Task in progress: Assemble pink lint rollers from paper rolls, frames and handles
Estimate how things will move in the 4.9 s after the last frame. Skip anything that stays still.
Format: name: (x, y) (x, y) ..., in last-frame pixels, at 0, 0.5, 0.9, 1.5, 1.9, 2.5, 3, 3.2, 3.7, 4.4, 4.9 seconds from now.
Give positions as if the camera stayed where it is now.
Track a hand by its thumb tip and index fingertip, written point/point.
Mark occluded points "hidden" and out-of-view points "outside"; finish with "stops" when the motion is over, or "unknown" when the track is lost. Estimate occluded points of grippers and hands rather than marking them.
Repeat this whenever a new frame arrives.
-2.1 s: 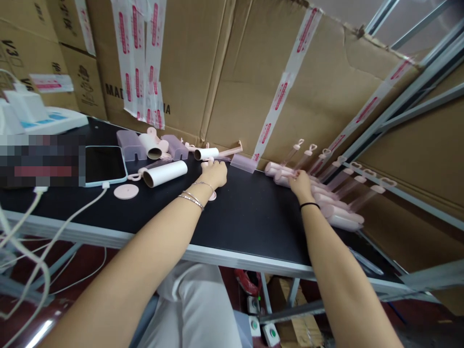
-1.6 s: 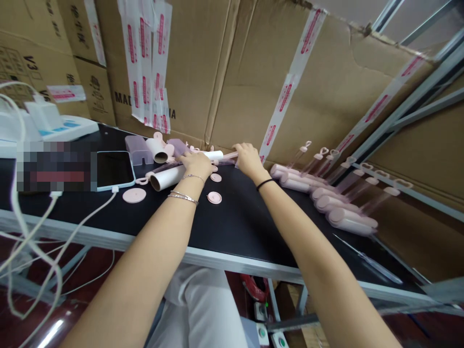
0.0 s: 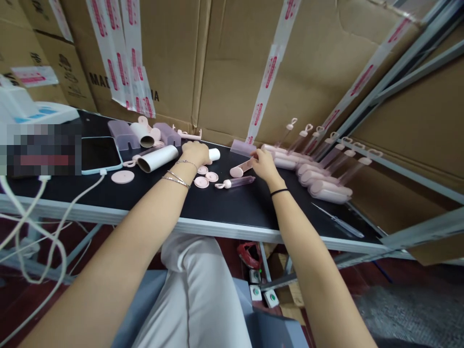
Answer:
white paper roll: (210, 155) (232, 148) (238, 144) (234, 150) (235, 147) (238, 146) (238, 148) (235, 139) (220, 131) (238, 144) (242, 144)
round pink end cap: (202, 170) (202, 170) (206, 166) (218, 146) (218, 141) hidden hidden hidden hidden hidden hidden
round pink end cap: (212, 177) (212, 177) (212, 177) (212, 177) (212, 177) (212, 177) (212, 177) (212, 177) (216, 171) (254, 144) (259, 145)
left hand: (212, 164)/(203, 150) (226, 153)/(225, 142) (210, 170)/(207, 163) (223, 152)/(225, 141) (219, 147)/(225, 137) (223, 156)/(231, 136) (240, 145)/(235, 139) (233, 133)/(226, 130) (215, 121)/(208, 125) (237, 137)/(228, 138) (239, 136)/(233, 138)
right hand: (254, 159)/(250, 156) (235, 158)/(240, 139) (241, 156)/(245, 144) (238, 160)/(240, 148) (237, 158)/(241, 144) (239, 157)/(243, 143) (238, 159)/(242, 146) (235, 151)/(243, 132) (218, 169)/(213, 170) (242, 148)/(251, 131) (266, 139)/(251, 131)

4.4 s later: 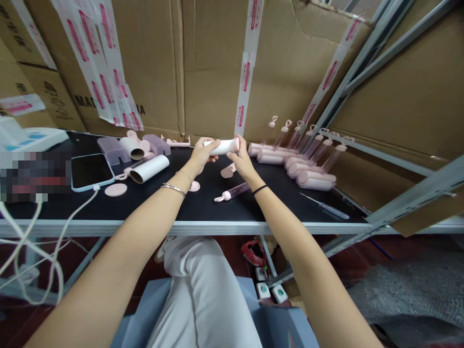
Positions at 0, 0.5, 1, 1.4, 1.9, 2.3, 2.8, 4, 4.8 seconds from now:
white paper roll: (223, 147) (226, 146) (235, 148) (238, 159) (213, 133) (211, 145) (219, 153) (211, 132) (211, 131)
pink roller frame: (229, 170) (229, 170) (229, 170) (229, 170) (233, 167) (233, 165) (231, 145) (217, 134) (216, 135)
round pink end cap: (238, 145) (242, 145) (251, 145) hidden hidden hidden hidden hidden hidden
left hand: (220, 141)/(213, 142) (221, 139)/(217, 141) (234, 150)/(228, 144) (241, 177)/(241, 141) (217, 133)/(211, 124) (215, 135)/(212, 135) (232, 150)/(225, 137) (218, 127)/(216, 132) (215, 125)/(221, 136)
right hand: (227, 150)/(234, 133) (247, 139)/(235, 133) (254, 135)/(239, 135) (247, 136)/(233, 146) (243, 165)/(235, 152) (242, 167)/(240, 164) (227, 145)/(230, 150) (217, 148)/(218, 150) (219, 147)/(218, 155)

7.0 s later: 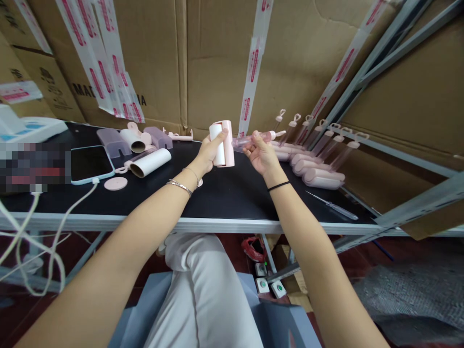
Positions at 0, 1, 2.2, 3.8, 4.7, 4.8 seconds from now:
white paper roll: (217, 144) (216, 142) (275, 161) (251, 144) (249, 153) (246, 155)
pink roller frame: (228, 143) (228, 141) (278, 155) (262, 145) (260, 153) (256, 153)
translucent handle with heart loop: (257, 139) (257, 140) (295, 141) (283, 150) (282, 153) (280, 150)
translucent purple roller cover: (113, 142) (113, 142) (113, 142) (188, 95) (238, 154) (241, 155)
left hand: (228, 127)/(225, 135) (230, 127)/(224, 132) (224, 146)/(217, 143) (185, 119)/(178, 98) (245, 159)/(233, 138) (247, 162)/(234, 140)
right hand: (252, 129)/(253, 137) (246, 133)/(252, 136) (286, 150)/(290, 147) (277, 137)/(271, 149) (274, 138)/(275, 152) (269, 139)/(271, 152)

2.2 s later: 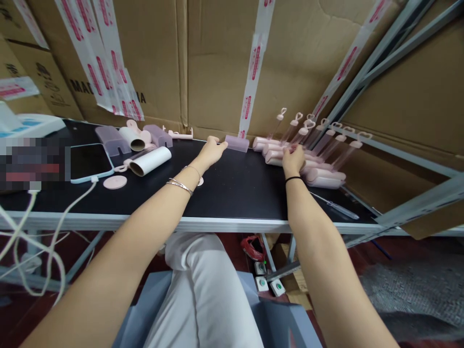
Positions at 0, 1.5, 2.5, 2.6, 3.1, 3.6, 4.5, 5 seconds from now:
white paper roll: (276, 159) (252, 143) (250, 152) (247, 153) (257, 156) hidden hidden hidden
pink roller frame: (278, 154) (263, 144) (261, 151) (258, 152) (261, 148) hidden hidden hidden
translucent handle with heart loop: (296, 140) (284, 149) (284, 151) (282, 148) (282, 132) hidden hidden hidden
translucent purple roller cover: (112, 140) (188, 92) (239, 152) (242, 153) (258, 158) hidden hidden hidden
translucent purple roller cover: (237, 143) (237, 143) (237, 143) (237, 143) (237, 143) (237, 143) (237, 158) (237, 158)
left hand: (225, 144)/(218, 141) (185, 117)/(178, 95) (246, 158)/(234, 136) (248, 161)/(234, 138) (240, 168)/(223, 144) (236, 174)/(231, 163) (219, 164)/(220, 163) (146, 169)/(136, 156)
right hand: (286, 149)/(290, 146) (278, 135)/(272, 148) (275, 136)/(276, 150) (270, 137)/(273, 150) (268, 138)/(277, 138) (282, 148)/(287, 140) (238, 162)/(243, 153) (239, 162)/(248, 156)

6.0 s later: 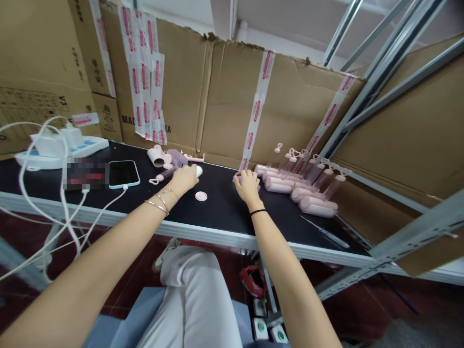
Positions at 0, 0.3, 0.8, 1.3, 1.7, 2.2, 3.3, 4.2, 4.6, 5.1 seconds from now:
white paper roll: (194, 171) (234, 178) (225, 177) (224, 176) (206, 161) (221, 176) (227, 182) (242, 171) (234, 184) (231, 181)
pink roller frame: (166, 158) (166, 158) (166, 158) (166, 158) (166, 158) (166, 158) (166, 158) (226, 179) (223, 187) (223, 180)
round pink end cap: (201, 196) (201, 196) (201, 196) (201, 196) (207, 195) (234, 177) (238, 176) hidden hidden hidden
translucent purple roller cover: (238, 179) (244, 181) (257, 187) stops
left hand: (197, 178)/(196, 170) (233, 171)/(234, 173) (210, 158)/(226, 166) (220, 165)/(219, 163) (196, 159)/(198, 160) (211, 165)/(212, 170) (213, 167)/(211, 170) (215, 182)/(227, 182) (228, 197)/(227, 175) (226, 199)/(227, 167)
right hand: (235, 177)/(236, 176) (239, 170)/(239, 172) (236, 170)/(238, 174) (238, 171)/(241, 165) (203, 201)/(198, 186) (233, 183)/(227, 171) (234, 173)/(235, 168) (255, 167)/(258, 169) (242, 171)/(243, 173) (242, 169)/(241, 169)

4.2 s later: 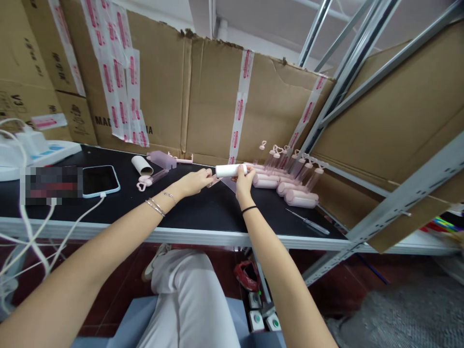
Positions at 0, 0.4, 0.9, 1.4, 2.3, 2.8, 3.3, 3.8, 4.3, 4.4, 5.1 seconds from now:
white paper roll: (229, 170) (222, 183) (218, 181) (222, 176) (214, 179) (219, 177) (227, 176) (230, 186) stops
pink roller frame: (213, 180) (210, 187) (209, 181) (207, 178) (205, 183) (208, 184) (203, 182) stops
left hand: (202, 183)/(214, 183) (216, 197)/(214, 176) (214, 200)/(214, 167) (212, 181)/(213, 175) (209, 166)/(210, 163) (209, 167)/(213, 166) (206, 164)/(209, 162) (202, 160)/(202, 160) stops
right hand: (241, 166)/(245, 167) (229, 170)/(230, 172) (229, 168)/(228, 168) (228, 166)/(229, 163) (209, 177)/(214, 167) (211, 177)/(216, 163) (225, 167)/(230, 157) (229, 173)/(232, 171) (229, 175)/(234, 173) (229, 175)/(233, 173) (226, 185)/(235, 175)

